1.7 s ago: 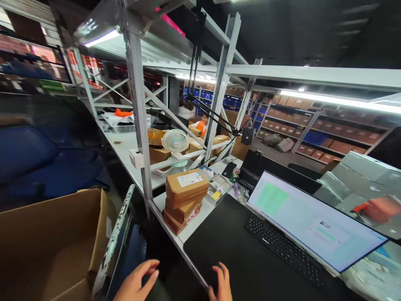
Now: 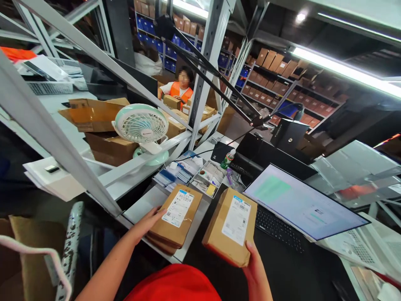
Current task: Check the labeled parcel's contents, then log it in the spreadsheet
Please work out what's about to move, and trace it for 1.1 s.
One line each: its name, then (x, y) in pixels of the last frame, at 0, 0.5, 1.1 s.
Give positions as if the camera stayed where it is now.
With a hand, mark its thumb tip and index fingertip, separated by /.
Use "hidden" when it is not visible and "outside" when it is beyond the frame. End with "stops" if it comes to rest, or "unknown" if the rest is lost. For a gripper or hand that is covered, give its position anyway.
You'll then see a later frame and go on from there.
brown cardboard parcel with white label: (231, 227) (208, 224) (199, 223)
left hand: (167, 207)/(167, 207) (168, 212)/(170, 209) (173, 222)/(170, 209)
right hand: (248, 238)/(242, 223) (228, 234)/(215, 227) (219, 235)/(210, 221)

